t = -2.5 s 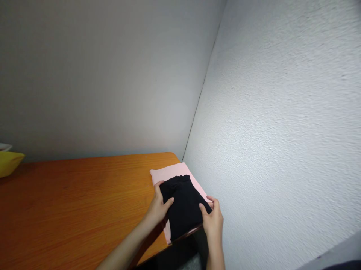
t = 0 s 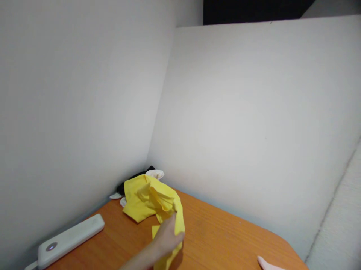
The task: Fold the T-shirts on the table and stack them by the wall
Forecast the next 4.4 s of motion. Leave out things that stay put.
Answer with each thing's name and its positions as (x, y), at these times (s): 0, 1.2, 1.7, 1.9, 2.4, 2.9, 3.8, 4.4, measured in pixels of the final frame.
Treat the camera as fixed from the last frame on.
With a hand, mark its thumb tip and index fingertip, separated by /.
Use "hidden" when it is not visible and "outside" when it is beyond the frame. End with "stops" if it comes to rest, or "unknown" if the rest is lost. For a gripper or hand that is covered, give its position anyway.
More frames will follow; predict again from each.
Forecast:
yellow T-shirt: (157, 206) hidden outside outside (215, 259) outside outside outside

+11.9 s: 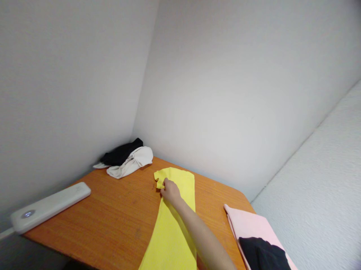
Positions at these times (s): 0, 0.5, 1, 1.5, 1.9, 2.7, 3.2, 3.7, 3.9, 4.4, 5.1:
yellow T-shirt: (172, 224) (173, 208) (171, 193) (173, 195) (170, 195) (169, 204) (169, 211) (167, 214) (167, 214) (167, 215) (167, 229)
right hand: (164, 190)/(163, 186) (175, 170)/(175, 168) (170, 169)/(171, 165) (177, 181)/(174, 175) (173, 171)/(172, 166) (173, 171)/(175, 167) (166, 188)/(165, 191) (156, 195)/(159, 191) (166, 187)/(165, 184) unknown

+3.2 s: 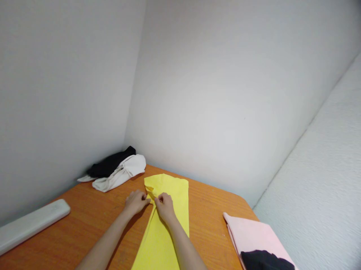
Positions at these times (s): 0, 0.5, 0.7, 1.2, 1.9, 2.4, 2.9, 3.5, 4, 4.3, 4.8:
yellow T-shirt: (161, 225) (160, 229) (159, 229) (160, 230) (160, 247) (157, 253) (156, 257) (162, 211) (165, 199) (166, 198) (168, 202)
left hand: (149, 199)/(144, 202) (142, 190)/(142, 193) (147, 193)/(144, 195) (144, 196)/(141, 193) (160, 209)/(158, 196) (150, 213)/(154, 198) (152, 241)/(153, 219) (139, 183)/(137, 186) (149, 182)/(145, 181) unknown
right hand: (158, 199)/(157, 202) (146, 208)/(150, 203) (157, 197)/(157, 194) unknown

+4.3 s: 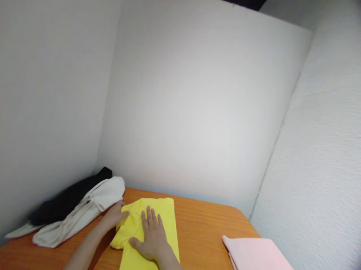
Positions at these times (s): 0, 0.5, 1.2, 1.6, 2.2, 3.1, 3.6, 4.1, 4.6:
yellow T-shirt: (150, 236) (153, 241) (153, 252) (152, 255) (152, 252) (150, 251) (150, 252) (153, 252) (153, 251)
right hand: (131, 239)/(143, 213) (129, 241)/(136, 214) (154, 239)/(154, 228) (145, 261)/(139, 242) outside/(138, 258) (141, 203)/(141, 200) (139, 203)/(141, 204) (142, 202)/(143, 204) (147, 196)/(149, 195)

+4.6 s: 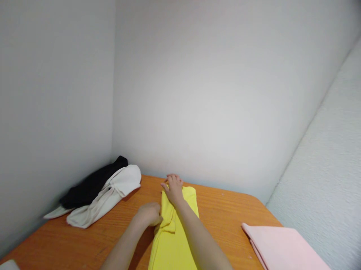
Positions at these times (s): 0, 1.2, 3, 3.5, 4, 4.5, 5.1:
yellow T-shirt: (175, 234) outside hidden outside outside outside outside
left hand: (158, 221)/(158, 224) (161, 236)/(166, 227) unknown
right hand: (164, 183)/(166, 182) (180, 259)/(180, 231) unknown

